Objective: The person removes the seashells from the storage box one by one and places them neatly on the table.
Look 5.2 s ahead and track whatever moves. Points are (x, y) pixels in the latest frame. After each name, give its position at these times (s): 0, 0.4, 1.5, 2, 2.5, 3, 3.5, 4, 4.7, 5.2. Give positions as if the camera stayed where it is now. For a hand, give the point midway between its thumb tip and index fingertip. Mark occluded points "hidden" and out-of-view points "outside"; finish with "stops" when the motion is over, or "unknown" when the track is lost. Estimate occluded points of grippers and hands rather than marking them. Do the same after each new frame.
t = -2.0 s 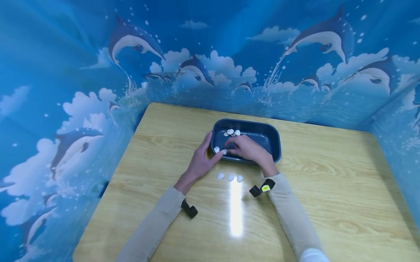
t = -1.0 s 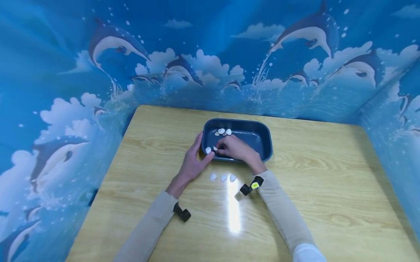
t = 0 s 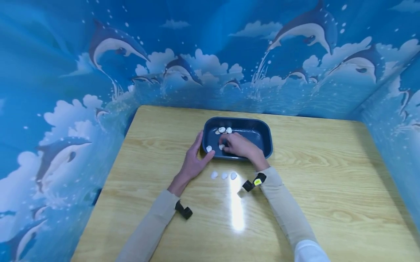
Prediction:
small white seashell: (222, 147) (222, 147) (226, 148) (232, 146) (235, 154) (238, 170) (243, 176) stops
right hand: (220, 147) (222, 147) (225, 149) (231, 148) (235, 157) (238, 173) (243, 179) (241, 178) (244, 170) (241, 152)

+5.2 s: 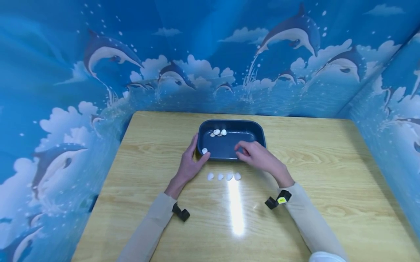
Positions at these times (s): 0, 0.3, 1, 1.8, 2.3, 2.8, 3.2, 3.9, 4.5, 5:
small white seashell: (205, 151) (205, 151) (205, 151) (205, 150) (210, 148) (215, 147) (214, 149) (216, 148) stops
right hand: (235, 153) (232, 150) (220, 149) (203, 153) (208, 151) (217, 145) stops

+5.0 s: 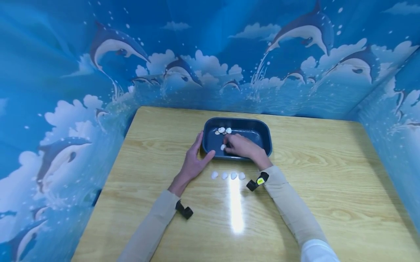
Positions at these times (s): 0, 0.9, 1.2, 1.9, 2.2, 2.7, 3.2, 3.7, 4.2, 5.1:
small white seashell: (223, 147) (221, 145) (222, 146) (224, 146) (223, 146) (226, 144) (228, 144) (224, 154) (215, 175) (213, 187)
right hand: (223, 147) (220, 145) (221, 146) (223, 146) (224, 146) (226, 145) (228, 145) (225, 156) (216, 175) (212, 188)

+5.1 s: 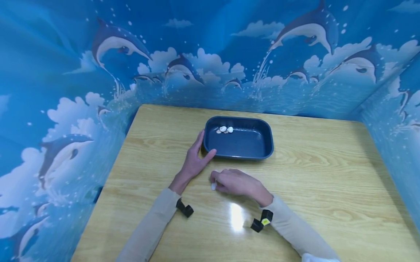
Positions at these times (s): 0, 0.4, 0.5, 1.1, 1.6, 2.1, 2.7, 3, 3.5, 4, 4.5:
small white seashell: (230, 130) (230, 130) (230, 130) (230, 130) (230, 130) (230, 130) (231, 132) (233, 134) (237, 137) (236, 137) (241, 143)
right hand: (213, 187) (215, 179) (219, 173) (236, 150) (233, 134) (229, 134) (229, 134) (230, 135) (236, 138) (235, 140) (244, 144)

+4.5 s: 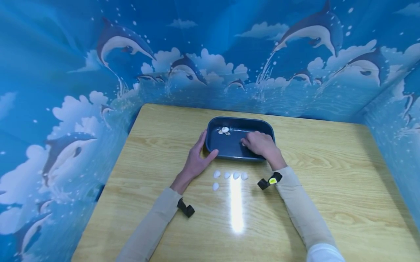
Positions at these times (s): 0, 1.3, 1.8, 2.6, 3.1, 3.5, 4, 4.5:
small white seashell: (243, 143) (242, 145) (241, 144) (241, 150) (233, 171) (228, 185) stops
right hand: (246, 145) (241, 146) (241, 145) (241, 151) (234, 172) (229, 185) (227, 187) (228, 182)

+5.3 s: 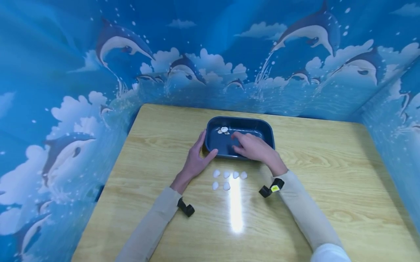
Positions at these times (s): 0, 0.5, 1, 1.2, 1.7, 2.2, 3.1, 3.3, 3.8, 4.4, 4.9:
small white seashell: (224, 130) (224, 130) (223, 130) (223, 131) (221, 140) (222, 140) (225, 143) stops
right hand: (231, 143) (225, 133) (223, 132) (221, 133) (221, 142) (222, 140) (224, 142) (225, 144) stops

